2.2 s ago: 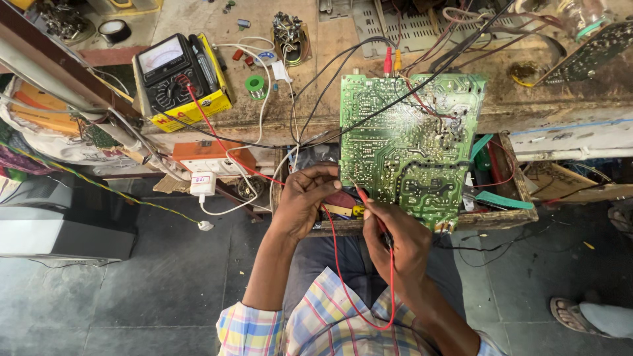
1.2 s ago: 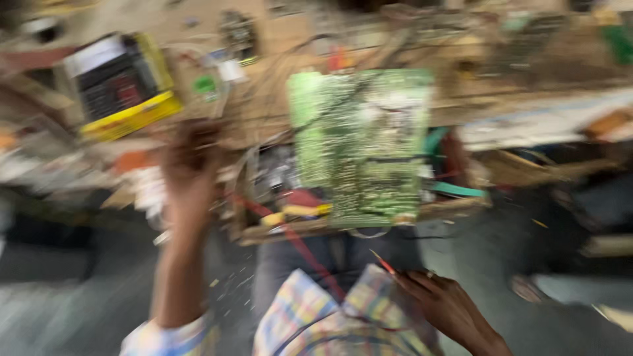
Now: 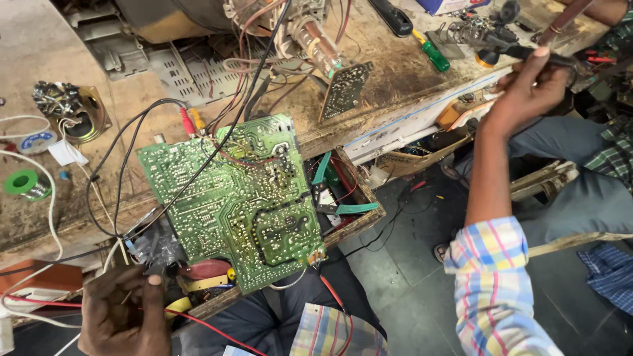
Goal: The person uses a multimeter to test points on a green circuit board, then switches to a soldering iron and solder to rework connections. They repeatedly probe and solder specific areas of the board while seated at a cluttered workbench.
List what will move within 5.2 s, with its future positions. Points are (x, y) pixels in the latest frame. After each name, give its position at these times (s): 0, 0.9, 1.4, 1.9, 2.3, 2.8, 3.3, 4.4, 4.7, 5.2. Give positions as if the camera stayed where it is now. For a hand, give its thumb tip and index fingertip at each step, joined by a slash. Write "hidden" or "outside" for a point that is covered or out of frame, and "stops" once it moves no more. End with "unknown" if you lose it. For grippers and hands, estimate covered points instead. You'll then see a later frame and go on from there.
black-handled soldering iron: (539, 56) (420, 118) (425, 119) (424, 166) (390, 255) (378, 262) (368, 271) (357, 269) stops
teal-handled wire cutter: (327, 196) (327, 196) (327, 196) (327, 196) (327, 196) (327, 196) (327, 196) (347, 183) (407, 185) (415, 231)
left hand: (152, 275)/(133, 271) (147, 283)/(129, 276) (148, 281)/(125, 276) (241, 322)/(232, 305) outside/(379, 313) (388, 298)/(384, 286) (374, 292)/(384, 288) (364, 295)/(367, 285) stops
right hand: (540, 50)/(529, 64) (445, 117)/(428, 114) (448, 131)/(433, 124) (447, 177)/(440, 176) (412, 268)/(399, 258) (394, 279)/(377, 276) (385, 305)/(369, 317) (363, 188)/(346, 178) (443, 199)/(421, 198) (382, 326)/(371, 350)

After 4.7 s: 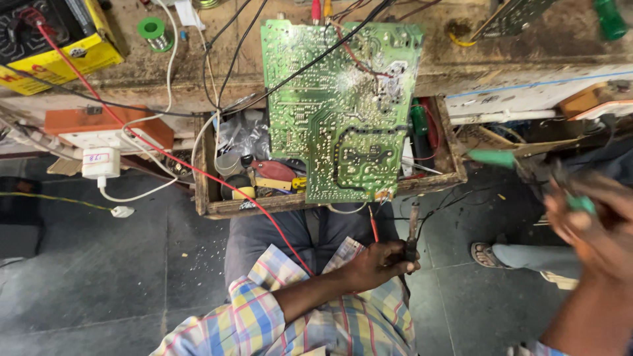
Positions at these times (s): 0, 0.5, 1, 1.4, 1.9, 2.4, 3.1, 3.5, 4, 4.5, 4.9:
black-handled soldering iron: (411, 244) (412, 241) (410, 243) (406, 240) (408, 236) (408, 234) stops
teal-handled wire cutter: (539, 176) (516, 232) (498, 277) (485, 308) (472, 225) (460, 219) (459, 218) (460, 219) (459, 217) (462, 213) (465, 213)
left hand: (412, 266)/(416, 258) (413, 266)/(413, 258) (411, 266)/(411, 259) (408, 264)/(408, 256) (408, 256)/(404, 251) (408, 254)/(404, 246) (407, 252)/(404, 243) stops
right hand: (587, 208)/(551, 197) (430, 303)/(407, 318) (404, 304)/(389, 304) (462, 308)/(462, 288) (468, 243)/(483, 200) (459, 238)/(472, 197) (460, 235)/(466, 200) (462, 233)/(468, 203) (461, 231)/(469, 204) (463, 230)/(471, 195) (467, 230)/(472, 195)

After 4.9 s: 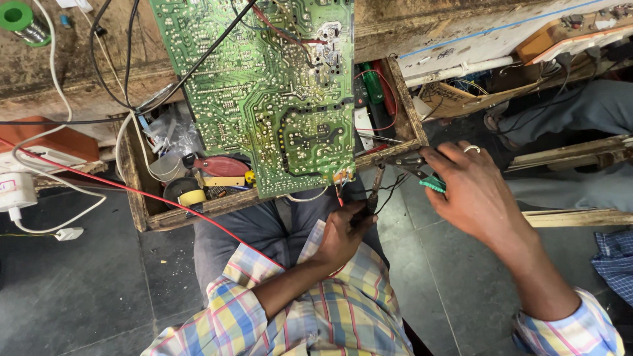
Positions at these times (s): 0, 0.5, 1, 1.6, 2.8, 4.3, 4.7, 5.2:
black-handled soldering iron: (373, 198) (372, 198) (372, 198) (371, 199) (374, 204) (412, 168) (493, 20) (451, 69)
teal-handled wire cutter: (420, 171) (420, 171) (418, 171) (419, 170) (429, 178) (363, 128) stops
left hand: (374, 218)/(372, 208) (374, 218)/(372, 208) (374, 218)/(371, 208) (373, 218)/(370, 209) (375, 221)/(372, 212) (413, 230)/(399, 211) (348, 213)/(338, 179) (23, 67)/outside
right hand: (427, 188)/(427, 151) (427, 188)/(427, 152) (426, 188)/(426, 153) (428, 189)/(425, 153) (426, 186)/(424, 174) (403, 213)/(410, 193) (515, 40)/(534, 31) unknown

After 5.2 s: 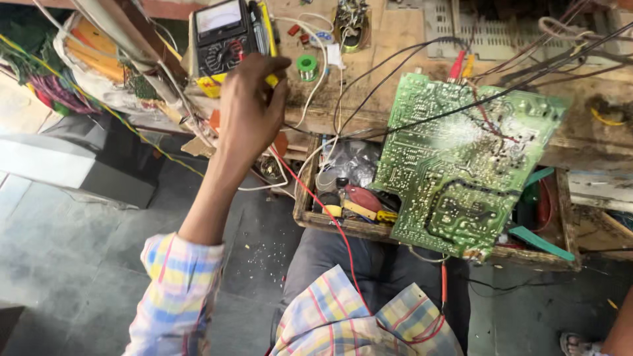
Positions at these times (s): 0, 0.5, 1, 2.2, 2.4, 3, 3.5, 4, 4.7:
black-handled soldering iron: (611, 190) (553, 216) (498, 240) (445, 203) (458, 212) (458, 218) (450, 213) stops
green solder wire spool: (308, 66) (282, 55) (341, 201) (329, 218) (330, 213) stops
left hand: (283, 83)/(285, 62) (285, 59)/(279, 48) (353, 202)/(358, 197) (354, 205)/(350, 203) (354, 200)/(352, 197) (351, 199)/(351, 202) (351, 198)/(353, 196) stops

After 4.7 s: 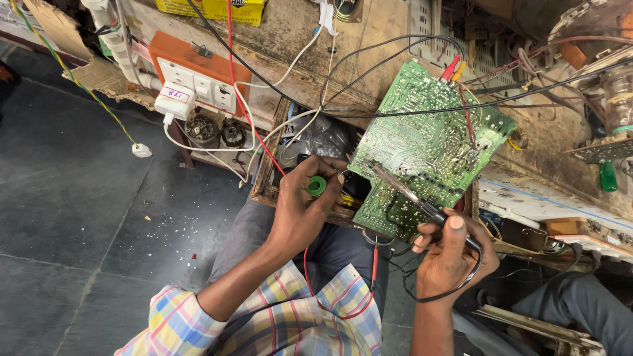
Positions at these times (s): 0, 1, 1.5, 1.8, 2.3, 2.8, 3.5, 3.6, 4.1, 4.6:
right hand: (457, 218)/(445, 212) (463, 216)/(449, 214) (461, 214)/(448, 213) (461, 215)/(447, 213) (462, 213)/(449, 212) (461, 215)/(448, 213) (455, 223)/(445, 217) (453, 225)/(445, 217) (448, 230)/(444, 220) (454, 229)/(447, 220)

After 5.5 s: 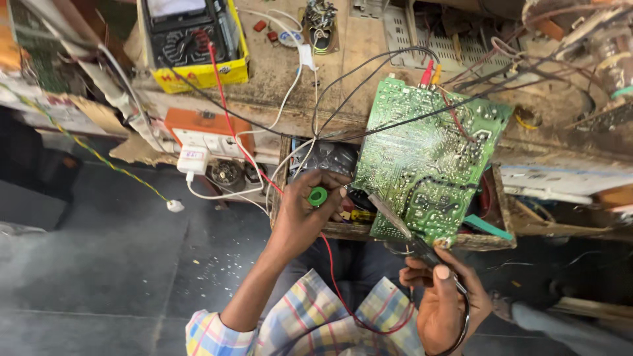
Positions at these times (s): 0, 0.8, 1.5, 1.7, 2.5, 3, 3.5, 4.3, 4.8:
black-handled soldering iron: (420, 246) (405, 243) (401, 243) (399, 243) (396, 242) (395, 242) (394, 243) (389, 247) (389, 247)
right hand: (445, 268)/(439, 244) (425, 267)/(419, 246) (421, 266)/(414, 244) (419, 268)/(412, 245) (413, 268)/(410, 245) (414, 270)/(411, 247) (411, 270)/(409, 247) (394, 275)/(402, 251) (398, 274)/(403, 251)

